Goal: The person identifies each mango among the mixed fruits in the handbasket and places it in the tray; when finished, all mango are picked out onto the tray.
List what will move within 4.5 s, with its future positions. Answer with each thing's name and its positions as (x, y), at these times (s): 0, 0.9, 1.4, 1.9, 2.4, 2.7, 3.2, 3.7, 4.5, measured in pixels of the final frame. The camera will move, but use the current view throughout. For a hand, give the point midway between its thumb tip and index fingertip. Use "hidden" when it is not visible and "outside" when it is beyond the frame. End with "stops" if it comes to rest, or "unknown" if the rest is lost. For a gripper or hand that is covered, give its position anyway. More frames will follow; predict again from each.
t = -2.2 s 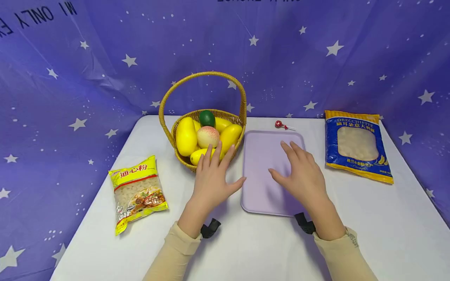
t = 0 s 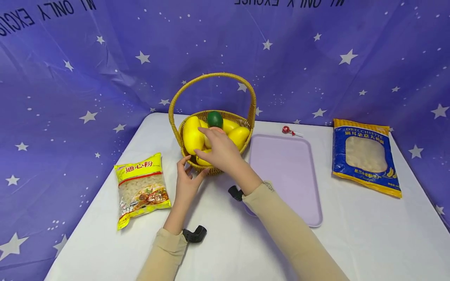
yellow mango: (193, 135) (188, 134) (190, 132) (209, 125) (245, 124) (262, 127) (270, 143) (264, 146) (263, 143)
right hand: (196, 140) (184, 138) (186, 138) (205, 131) (239, 133) (257, 135) (269, 146) (263, 148) (261, 146)

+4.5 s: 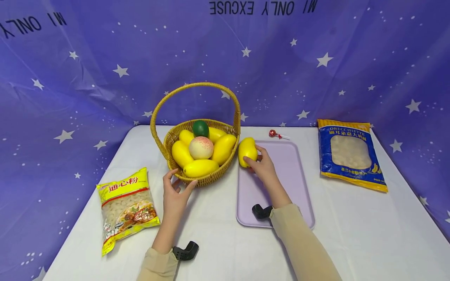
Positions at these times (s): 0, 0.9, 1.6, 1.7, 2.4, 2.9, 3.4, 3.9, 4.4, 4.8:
right hand: (249, 152) (247, 140) (225, 135) (224, 135) (223, 141) (221, 141) (219, 141) (217, 142) (217, 143) (218, 139)

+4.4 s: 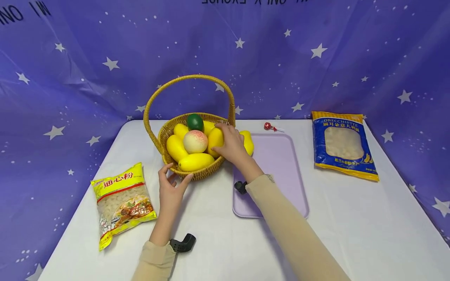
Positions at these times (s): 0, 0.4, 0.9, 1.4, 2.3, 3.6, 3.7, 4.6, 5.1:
yellow mango: (216, 141) (218, 139) (221, 128) (245, 130) (264, 147) stops
right hand: (212, 137) (213, 132) (220, 120) (249, 121) (264, 135) (265, 132) (266, 132) (225, 143) (197, 156)

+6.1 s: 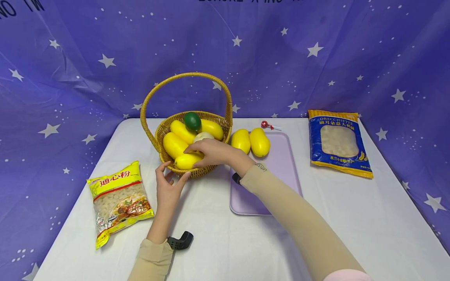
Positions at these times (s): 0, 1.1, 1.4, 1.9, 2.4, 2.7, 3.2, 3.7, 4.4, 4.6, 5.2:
yellow mango: (191, 160) (197, 145) (214, 140) (257, 129) (281, 136) (279, 142) stops
right hand: (187, 161) (198, 141) (218, 135) (264, 122) (288, 129) (286, 134) (285, 135) (284, 134) (286, 132) (288, 130) (279, 121)

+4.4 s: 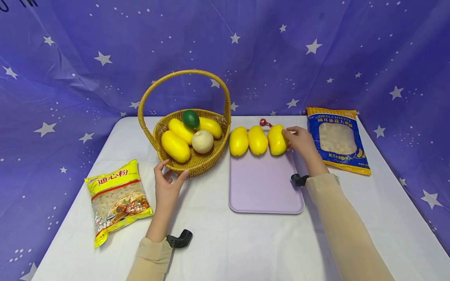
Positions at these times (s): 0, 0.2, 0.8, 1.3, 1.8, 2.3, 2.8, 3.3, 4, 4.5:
right hand: (285, 130) (286, 128) (277, 119) (246, 121) (204, 134) (181, 148) (176, 148) stops

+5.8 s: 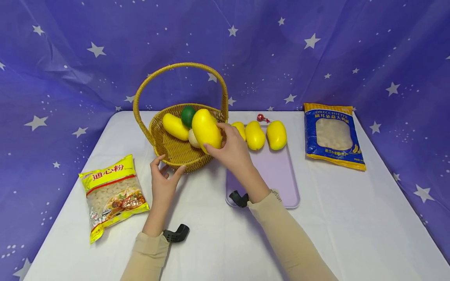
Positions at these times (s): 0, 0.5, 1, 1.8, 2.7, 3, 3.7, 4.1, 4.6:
yellow mango: (207, 130) (237, 151) (240, 168) (236, 170) stops
right hand: (209, 135) (241, 154) (243, 168) (237, 171) (241, 165) (241, 155) (218, 124) (210, 118) (207, 117)

